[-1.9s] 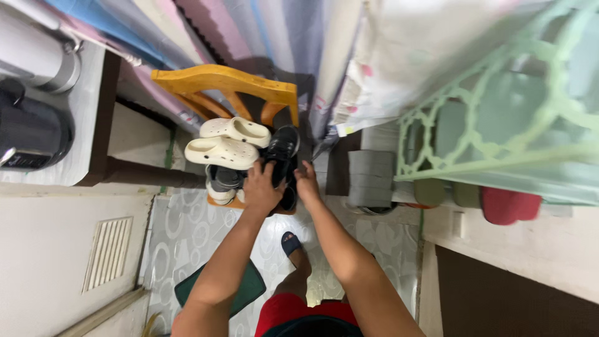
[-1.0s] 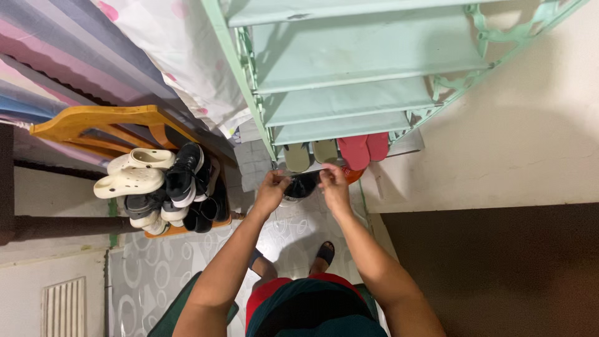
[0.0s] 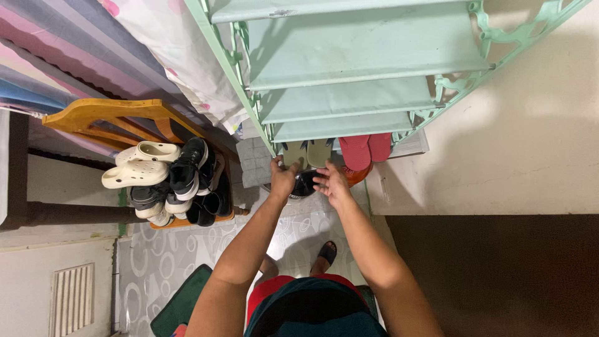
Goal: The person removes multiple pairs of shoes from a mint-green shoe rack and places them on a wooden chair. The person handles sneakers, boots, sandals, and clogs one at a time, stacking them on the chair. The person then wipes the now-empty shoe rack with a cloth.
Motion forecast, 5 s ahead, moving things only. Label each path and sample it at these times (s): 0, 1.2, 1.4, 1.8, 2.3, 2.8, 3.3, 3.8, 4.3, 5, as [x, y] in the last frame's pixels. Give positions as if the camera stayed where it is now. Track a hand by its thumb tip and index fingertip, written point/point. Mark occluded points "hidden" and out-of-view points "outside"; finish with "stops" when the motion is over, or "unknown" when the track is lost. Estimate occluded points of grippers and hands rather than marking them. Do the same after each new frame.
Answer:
olive green flip-flops (pair): [306, 154] [312, 171] [292, 190] [208, 202] [123, 176] [116, 163] [120, 166] [120, 165] [121, 163] [109, 169]
black sneaker with white sole: [188, 168] [188, 168] [188, 168] [188, 168] [188, 168] [181, 161] [177, 158] [168, 167] stops
left hand: [296, 164]/[281, 158] [304, 199]/[303, 196] [287, 214]/[278, 202] [226, 236]/[218, 224] [136, 197]/[130, 189] [126, 185]/[120, 174] [124, 187]/[122, 181] [126, 181]/[121, 184] [120, 182]/[95, 184] [192, 188]/[177, 166]
right hand: [328, 163]/[322, 165] [327, 184]/[319, 182] [301, 217]/[302, 207] [230, 229]/[236, 214] [169, 198]/[172, 197] [165, 182]/[164, 174] [159, 181]/[160, 171] [142, 185]/[152, 169] [145, 183]/[156, 166] [202, 192]/[196, 172]

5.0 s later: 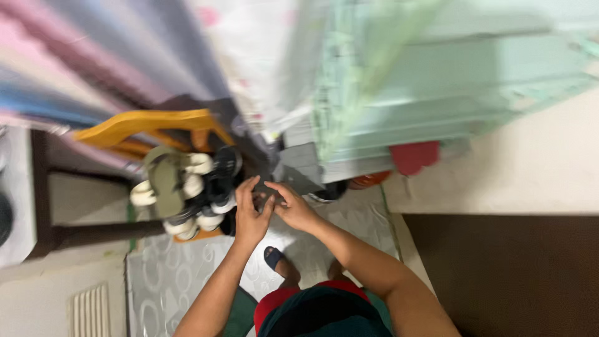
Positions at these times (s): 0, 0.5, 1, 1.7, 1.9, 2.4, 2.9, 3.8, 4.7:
red flip-flops (pair): [414, 156] [414, 156] [404, 157] [395, 160] [392, 167] [386, 187] [349, 209] [200, 173] [201, 166]
left hand: [273, 200]/[258, 178] [373, 193]/[363, 176] [413, 172]/[374, 149] [401, 173]/[365, 161] [395, 188]/[367, 170] [392, 218]/[375, 196] [355, 257]/[337, 222] [211, 201]/[184, 190] [211, 189]/[187, 173]
right hand: [274, 204]/[267, 183] [407, 173]/[406, 162] [413, 161]/[421, 148] [408, 172]/[413, 157] [405, 186]/[405, 171] [396, 217]/[382, 200] [361, 222]/[346, 222] [214, 211]/[216, 197] [216, 171]/[225, 166]

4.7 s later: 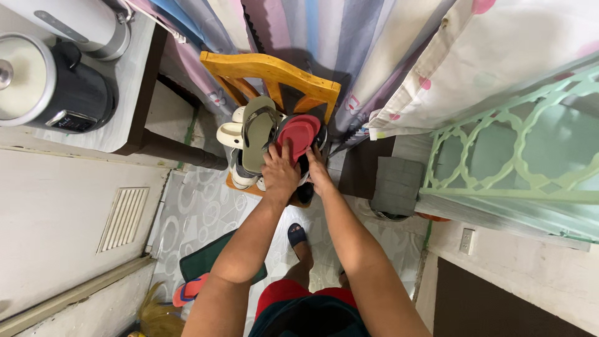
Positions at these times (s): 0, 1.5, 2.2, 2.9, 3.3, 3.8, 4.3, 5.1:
red flip-flops (pair): [298, 137] [295, 132] [293, 151] stops
gray cloth: [398, 185] [398, 185] [398, 185] [385, 181] [387, 215] [518, 254] outside outside
left hand: [299, 166]/[283, 138] [296, 163]/[285, 140] [346, 185]/[346, 161] [368, 202]/[365, 187] [393, 206]/[381, 174] [548, 255]/[534, 248] outside outside/[566, 154]
right hand: [309, 147]/[314, 143] [302, 157]/[314, 142] [366, 196]/[379, 174] [376, 201]/[377, 199] [411, 201]/[410, 201] [566, 275]/[564, 243] outside outside

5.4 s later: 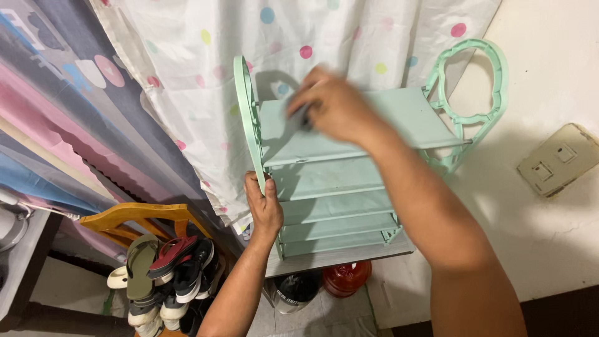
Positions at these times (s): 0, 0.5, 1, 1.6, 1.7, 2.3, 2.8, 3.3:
gray cloth: [304, 114] [282, 106] [327, 100] [264, 113] [266, 109] [364, 110] [364, 132] [374, 142]
left hand: [270, 181]/[269, 182] [268, 184]/[271, 183] [263, 153]/[260, 131] [254, 153]/[250, 126] [255, 156]/[249, 127] [258, 159]/[251, 126] [255, 157]/[250, 128] [253, 155]/[248, 127]
right hand: [316, 117]/[293, 115] [289, 110]/[274, 108] [342, 108]/[321, 101] [280, 133]/[261, 124] [280, 129]/[263, 121] [387, 116]/[364, 118] [391, 140]/[365, 139] [379, 162]/[363, 151]

